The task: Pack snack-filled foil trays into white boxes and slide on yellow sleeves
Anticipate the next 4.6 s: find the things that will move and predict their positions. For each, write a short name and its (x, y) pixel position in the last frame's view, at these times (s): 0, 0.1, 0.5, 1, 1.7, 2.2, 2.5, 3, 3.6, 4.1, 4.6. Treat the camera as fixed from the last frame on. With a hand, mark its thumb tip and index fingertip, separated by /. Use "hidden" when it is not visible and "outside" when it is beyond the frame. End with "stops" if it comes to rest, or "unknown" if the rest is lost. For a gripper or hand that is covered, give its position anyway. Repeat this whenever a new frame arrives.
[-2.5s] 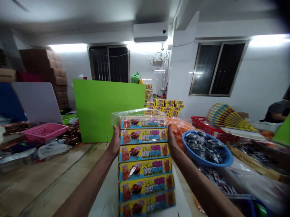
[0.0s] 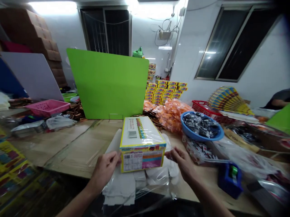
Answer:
plastic-wrapped stack of yellow snack boxes: (142, 143) (140, 147) (140, 150) stops
clear plastic wrapping film: (145, 184) (144, 190) (144, 208) outside outside outside outside outside outside outside (148, 215)
left hand: (122, 153)/(119, 164) (120, 163)/(116, 175) outside outside outside outside outside outside outside outside outside
right hand: (170, 148)/(170, 155) (169, 155)/(169, 162) (180, 201)/(186, 203) outside outside outside outside outside outside outside/(194, 193) outside/(200, 211)

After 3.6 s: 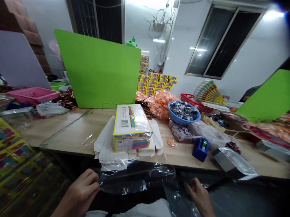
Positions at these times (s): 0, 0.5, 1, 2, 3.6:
clear plastic wrapping film: (137, 176) (137, 177) (136, 166) (129, 150) (129, 142)
left hand: (97, 185)/(96, 193) (97, 189)/(101, 191) (89, 184)/(96, 182) (94, 160)/(82, 168) (111, 133)/(112, 130)
right hand: (188, 184)/(190, 185) (170, 174)/(170, 152) (176, 166)/(173, 161) (167, 146)/(168, 149) (145, 135)/(147, 136)

